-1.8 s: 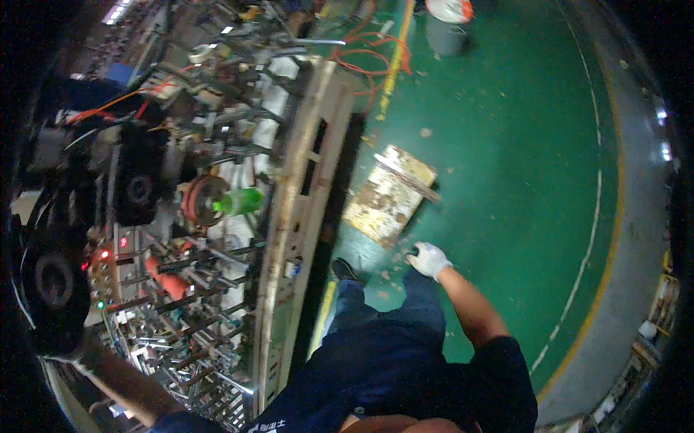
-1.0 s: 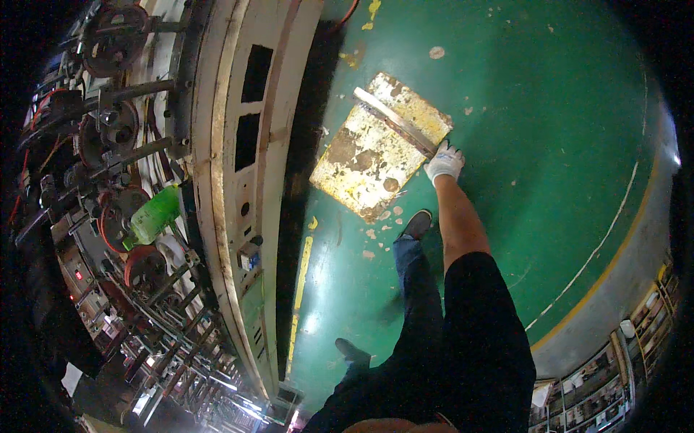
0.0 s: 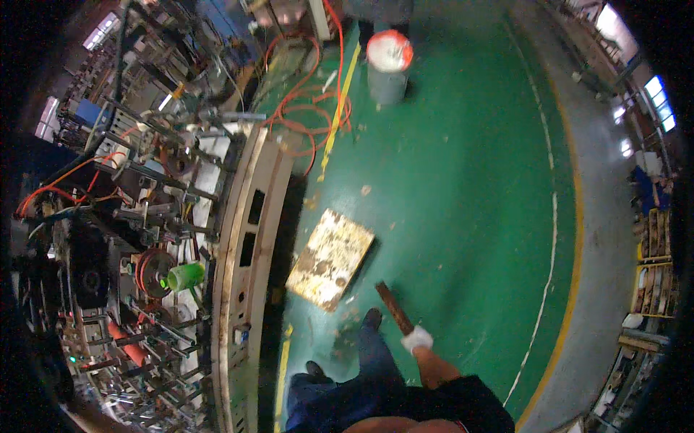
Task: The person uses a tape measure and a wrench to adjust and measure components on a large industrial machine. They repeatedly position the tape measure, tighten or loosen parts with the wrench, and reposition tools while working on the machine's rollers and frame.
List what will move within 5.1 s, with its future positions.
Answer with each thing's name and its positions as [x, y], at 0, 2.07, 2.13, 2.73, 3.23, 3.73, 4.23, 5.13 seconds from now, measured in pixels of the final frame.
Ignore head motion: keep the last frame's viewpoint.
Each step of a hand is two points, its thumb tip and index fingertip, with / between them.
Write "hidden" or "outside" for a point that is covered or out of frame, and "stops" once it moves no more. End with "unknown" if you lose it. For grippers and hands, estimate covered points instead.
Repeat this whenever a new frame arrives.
long flat steel bar with holes: [397, 311] [323, 307] [309, 316] [199, 376] [99, 355] [81, 347] [93, 349] [97, 373]
right hand: [404, 336]/[413, 332] [368, 349]/[377, 331] [353, 366]/[364, 346] [226, 426]/[225, 400] [116, 429]/[111, 399] [98, 423]/[59, 376] unknown

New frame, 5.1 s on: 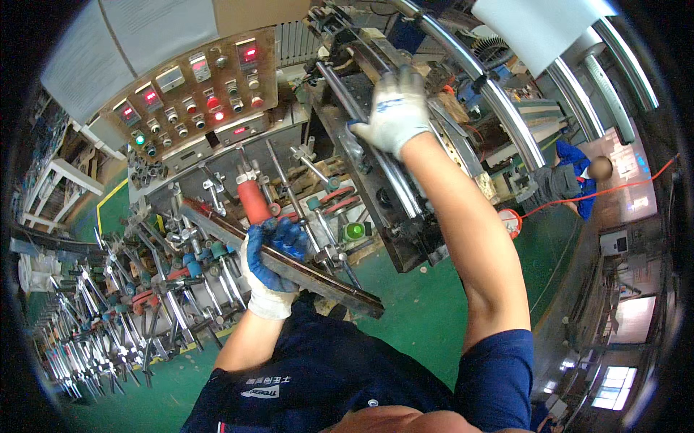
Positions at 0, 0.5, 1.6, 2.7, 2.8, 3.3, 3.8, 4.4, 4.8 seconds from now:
long flat steel bar with holes: [282, 263] [286, 267] [424, 113] [421, 101] [419, 98] [422, 96] [420, 95] [409, 99] [406, 97]
left hand: [251, 228]/[273, 223] [252, 233]/[272, 227] [446, 105]/[449, 108] [431, 86]/[402, 93] [430, 82]/[401, 91] [424, 81]/[394, 90] [384, 48]/[372, 40] [381, 49]/[366, 44] [377, 43]/[360, 31]
right hand: [358, 121]/[385, 78] [360, 138]/[382, 94] [452, 211]/[479, 156] [448, 141]/[446, 127] [445, 136]/[441, 120] [453, 143]/[459, 113] [438, 156]/[457, 122] [438, 172]/[457, 129] [433, 168]/[454, 125]

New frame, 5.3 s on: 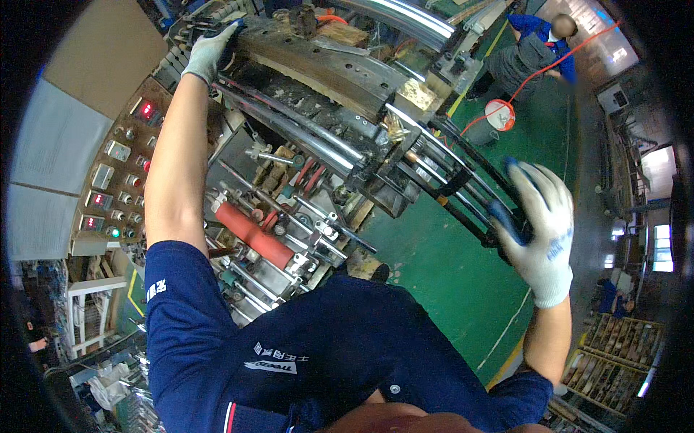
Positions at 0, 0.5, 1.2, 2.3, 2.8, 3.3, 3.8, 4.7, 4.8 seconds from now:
shiny steel rod tool: hidden hidden hidden hidden hidden [387, 236] [377, 254] [310, 82] [315, 94]
left hand: [236, 33]/[221, 31] [352, 111]/[347, 56] [317, 266]/[295, 248] [292, 293]/[280, 285] [293, 295]/[281, 287] [297, 294]/[283, 287] [390, 285]/[385, 273] [288, 127]/[283, 87] [290, 131]/[285, 91]
right hand: [504, 217]/[514, 168] [515, 245]/[536, 214] [533, 250]/[535, 209] [364, 227]/[364, 232] [358, 220]/[359, 226] [403, 256]/[402, 256] [428, 292]/[421, 281] [505, 233]/[528, 209] [505, 233]/[527, 210]

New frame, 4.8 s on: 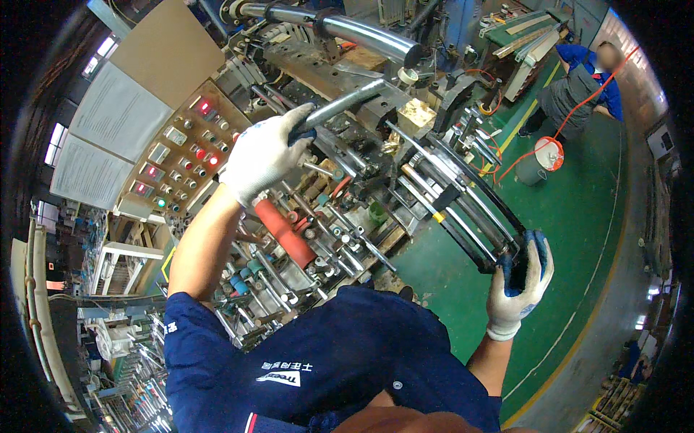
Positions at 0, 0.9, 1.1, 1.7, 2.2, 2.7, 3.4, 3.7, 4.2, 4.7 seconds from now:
shiny steel rod tool: [331, 110] [312, 99] [304, 121] [304, 170] [312, 178] [311, 178] [283, 160] [320, 184] [258, 117] [247, 62]
left hand: [307, 140]/[307, 106] [297, 134]/[290, 100] [295, 163]/[286, 132] [308, 206]/[309, 196] [315, 209]/[314, 201] [313, 212]/[311, 198] [288, 193]/[291, 184] [319, 214]/[320, 207] [260, 146]/[250, 131] [242, 78]/[238, 65]
right hand: [505, 261]/[531, 237] [505, 263]/[528, 238] [489, 270]/[521, 245] [491, 258]/[524, 241] [488, 256]/[524, 237] [489, 256]/[523, 238] [489, 259]/[520, 239] [489, 253]/[521, 233] [500, 263]/[528, 237] [507, 261]/[531, 236]

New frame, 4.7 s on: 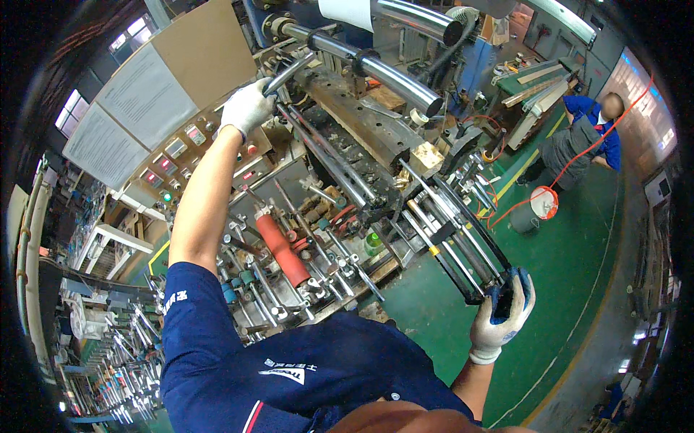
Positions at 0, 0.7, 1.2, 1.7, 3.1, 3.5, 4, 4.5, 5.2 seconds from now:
shiny steel rod tool: [279, 81] [288, 82] [287, 85] [287, 82] [286, 267] [331, 281] [446, 332] [382, 294] hidden
left hand: [272, 95]/[269, 81] [281, 92]/[279, 78] [282, 93]/[279, 80] [281, 93]/[279, 81] [280, 247]/[297, 260] [336, 278]/[344, 278] [350, 339]/[346, 329] [319, 375]/[316, 370] [324, 333]/[325, 322]
right hand: [493, 294]/[516, 273] [491, 298]/[517, 275] [493, 298]/[516, 274] [492, 298]/[517, 275] [407, 330]/[417, 311] [381, 324]/[383, 300] [450, 358]/[454, 359] [378, 303]/[383, 304] [403, 335]/[405, 334]

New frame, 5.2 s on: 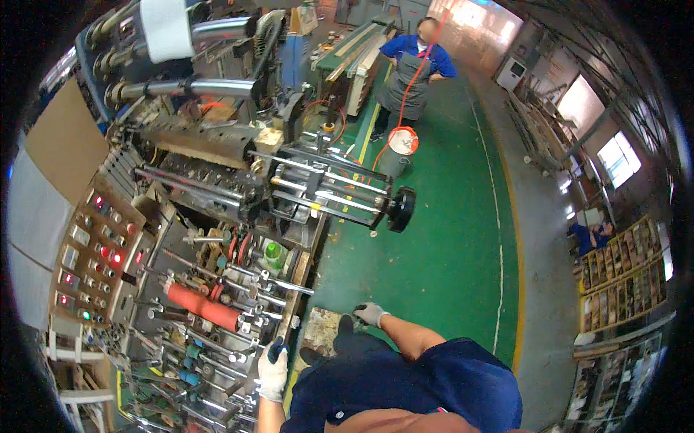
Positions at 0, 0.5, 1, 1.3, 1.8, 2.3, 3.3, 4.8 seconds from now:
left hand: [286, 350]/[281, 341] [310, 330]/[303, 319] [244, 277]/[234, 270] [218, 209]/[210, 204] [220, 200]/[212, 196] [219, 196]/[210, 193] [176, 132]/[173, 122] [161, 190]/[157, 188]
right hand: [355, 313]/[356, 312] [390, 324]/[390, 327] [409, 238]/[410, 224] [390, 214]/[404, 186] [400, 216]/[409, 193] [399, 216]/[414, 193] [395, 213]/[408, 191] [397, 213]/[409, 190]

